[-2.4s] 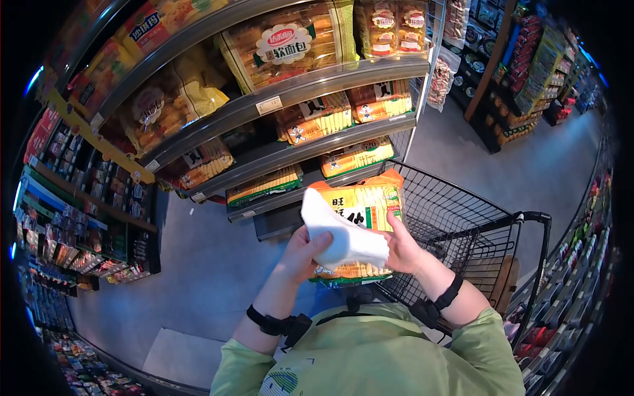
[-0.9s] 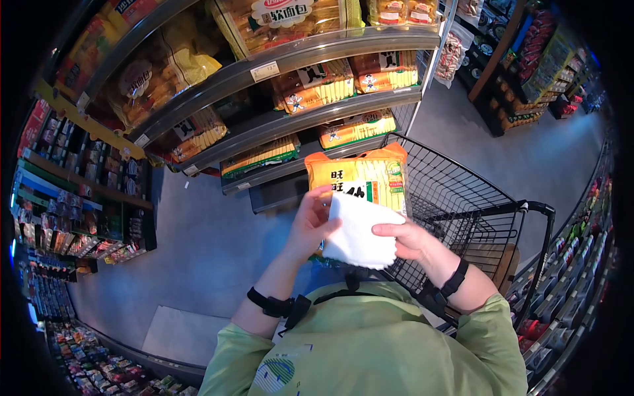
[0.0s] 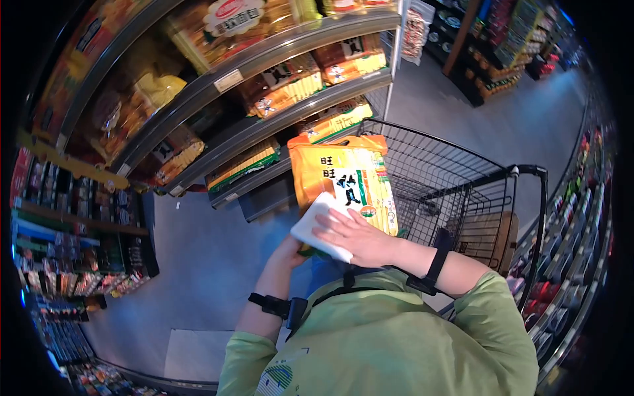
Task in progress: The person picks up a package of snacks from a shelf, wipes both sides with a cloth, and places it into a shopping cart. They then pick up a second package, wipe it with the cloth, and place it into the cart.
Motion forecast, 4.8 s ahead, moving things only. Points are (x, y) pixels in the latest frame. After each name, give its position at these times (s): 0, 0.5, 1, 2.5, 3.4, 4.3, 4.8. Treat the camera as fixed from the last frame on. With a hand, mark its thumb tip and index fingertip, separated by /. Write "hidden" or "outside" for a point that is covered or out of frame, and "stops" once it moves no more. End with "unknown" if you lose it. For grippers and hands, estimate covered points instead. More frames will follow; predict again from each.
orange rice cracker bag: (344, 193) (319, 189) (327, 197) (352, 197) (336, 200) (345, 188) (295, 139)
white cloth: (325, 228) (392, 212) (341, 209) (395, 134) (377, 177) (409, 187) (336, 193)
left hand: (310, 224)/(319, 223) (289, 216)/(303, 209) (311, 247)/(312, 233) (325, 262)/(325, 235) (312, 248)/(312, 230) (293, 238)/(300, 218) (334, 242)/(320, 186)
right hand: (346, 251)/(321, 227) (405, 239)/(385, 214) (354, 233)/(340, 209) (397, 143)/(392, 135) (373, 199)/(371, 175) (398, 192)/(378, 187) (337, 244)/(330, 190)

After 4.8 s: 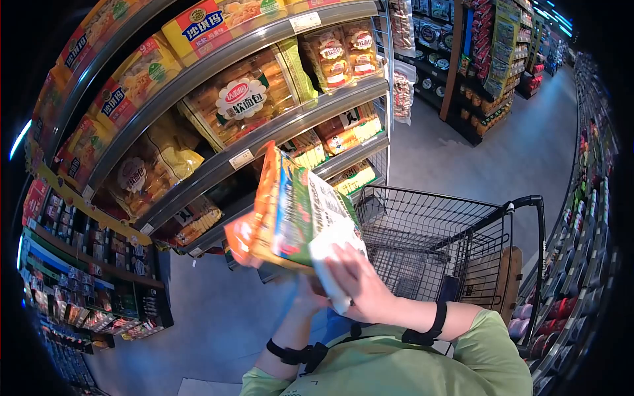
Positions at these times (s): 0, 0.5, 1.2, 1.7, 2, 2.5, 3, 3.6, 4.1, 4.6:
orange rice cracker bag: (300, 218) (302, 236) (324, 268) (331, 265) (338, 249) (341, 239) (347, 248) (350, 251) (357, 249) (406, 247)
white cloth: (335, 262) (340, 283) (362, 208) (400, 244) (410, 238) (418, 230) (412, 230) (414, 231) (421, 232) (468, 242)
left hand: (335, 301)/(324, 254) (272, 291)/(292, 265) (295, 309)/(315, 286) (278, 284)/(303, 274) (270, 273)/(302, 269) (304, 306)/(297, 268) (297, 292)/(303, 269) (299, 283)/(311, 273) (299, 278)/(312, 272) (335, 287)/(328, 270)
right hand: (338, 302)/(328, 261) (359, 296)/(335, 278) (367, 236)/(359, 207) (388, 260)/(378, 249) (395, 249)/(384, 240) (401, 242)/(391, 231) (395, 236)/(385, 233) (397, 232)/(387, 232) (404, 230)/(390, 229) (447, 245)/(441, 239)

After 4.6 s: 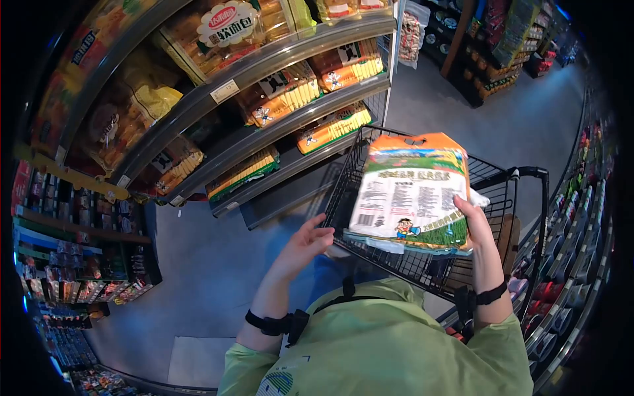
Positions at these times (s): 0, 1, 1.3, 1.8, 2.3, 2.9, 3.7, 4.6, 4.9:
orange rice cracker bag: (411, 196) (392, 205) stops
orange rice cracker bag: (279, 95) (279, 95) (271, 98) (280, 100) (263, 108) (274, 154) (332, 202) (327, 178) (321, 174)
white cloth: (478, 200) (444, 204) (394, 160) (347, 171) (304, 144) (338, 165) (328, 210) (349, 141) (395, 161)
left hand: (330, 237)/(321, 216) (257, 181)/(261, 176) (257, 121)/(251, 117) (263, 108)/(256, 108) (233, 114)/(236, 111) (242, 177)/(253, 161) (309, 222)/(309, 209) (305, 221)/(300, 194) (297, 210)/(294, 187)
right hand: (456, 199)/(449, 192) (449, 196)/(444, 197) (408, 156)/(402, 158) (352, 178)/(358, 170) (306, 119)/(313, 134) (325, 171)/(329, 164) (340, 240)/(320, 210) (341, 164)/(342, 136) (389, 160)/(398, 146)

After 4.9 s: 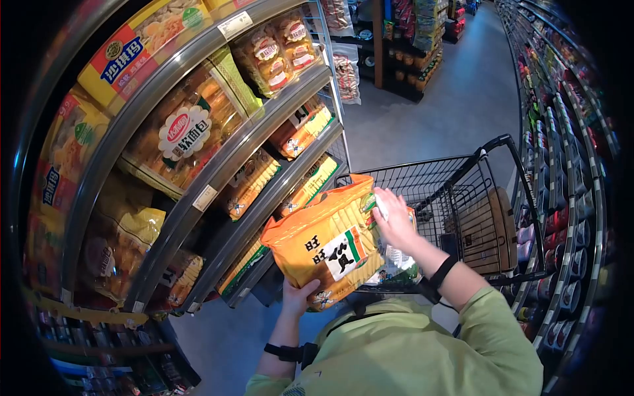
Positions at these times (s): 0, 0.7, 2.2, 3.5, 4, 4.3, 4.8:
orange rice cracker bag: (327, 246) (305, 216) (316, 220) (318, 242) (356, 246) (359, 267) (364, 248)
white cloth: (382, 206) (329, 278) (393, 240) (373, 213) (326, 229) (378, 183) (343, 208)
left hand: (318, 282)/(305, 263) (279, 247)/(291, 236) (294, 253)/(298, 238) (292, 291)/(310, 252) (330, 307)/(344, 267) (326, 317)/(344, 272) (335, 308)/(351, 266)
right hand: (378, 208)/(379, 191) (349, 300)/(314, 300) (399, 221)/(380, 214) (371, 246)/(363, 211) (337, 273)/(314, 240) (375, 211)/(370, 179) (346, 247)/(335, 209)

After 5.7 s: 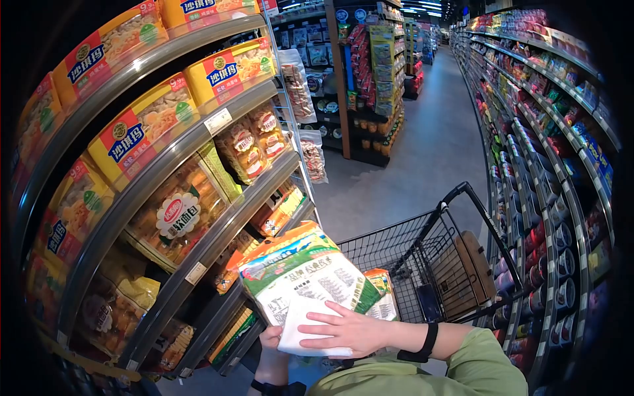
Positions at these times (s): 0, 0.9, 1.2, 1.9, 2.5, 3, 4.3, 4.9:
orange rice cracker bag: (305, 287) (318, 298) (333, 264) (297, 277) (320, 299) (297, 297) (305, 260) (266, 280)
white cloth: (315, 327) (385, 287) (393, 272) (317, 315) (315, 285) (375, 272) (368, 290) (316, 315)
left hand: (279, 330)/(294, 302) (276, 335)/(288, 310) (287, 314)/(268, 294) (304, 333)/(303, 299) (302, 354)/(311, 316) (284, 349)/(295, 314) (352, 346)/(308, 287) (269, 333)/(277, 304)
right hand: (333, 356)/(304, 344) (372, 300)/(357, 293) (369, 289)/(362, 270) (332, 347)/(311, 325) (327, 321)/(309, 293) (375, 268)/(361, 273) (345, 310)/(349, 271) (341, 326)/(315, 312)

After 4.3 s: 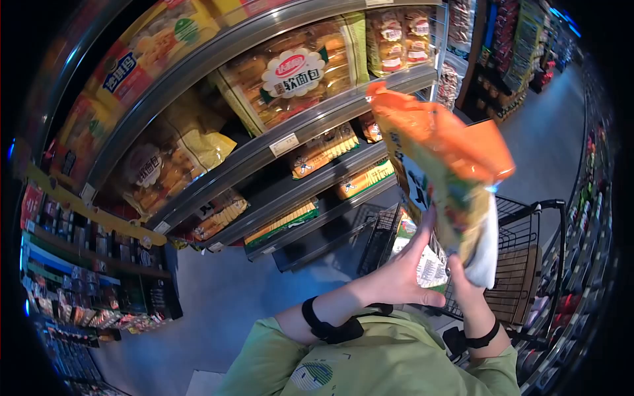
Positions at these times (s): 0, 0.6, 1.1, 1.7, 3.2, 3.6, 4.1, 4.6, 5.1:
orange rice cracker bag: (441, 178) (382, 182) (398, 206) (402, 205) (430, 198) (435, 191) (433, 198) (434, 200) (437, 207)
white cloth: (483, 247) (417, 246) (486, 226) (489, 230) (495, 234) (499, 232) (498, 236) stops
left hand: (443, 302)/(428, 211) (358, 245)/(377, 214) (353, 254)/(376, 225) (356, 253)/(378, 221) (327, 198)/(387, 209) (386, 222)/(393, 234) (391, 239)/(399, 254) (389, 249)/(398, 261) (389, 245)/(399, 253)
right hand: (452, 256)/(473, 215) (432, 271)/(420, 243) (474, 230)/(470, 213) (475, 236)/(468, 215) (484, 230)/(473, 221) (488, 230)/(478, 217) (491, 232)/(478, 223) stops

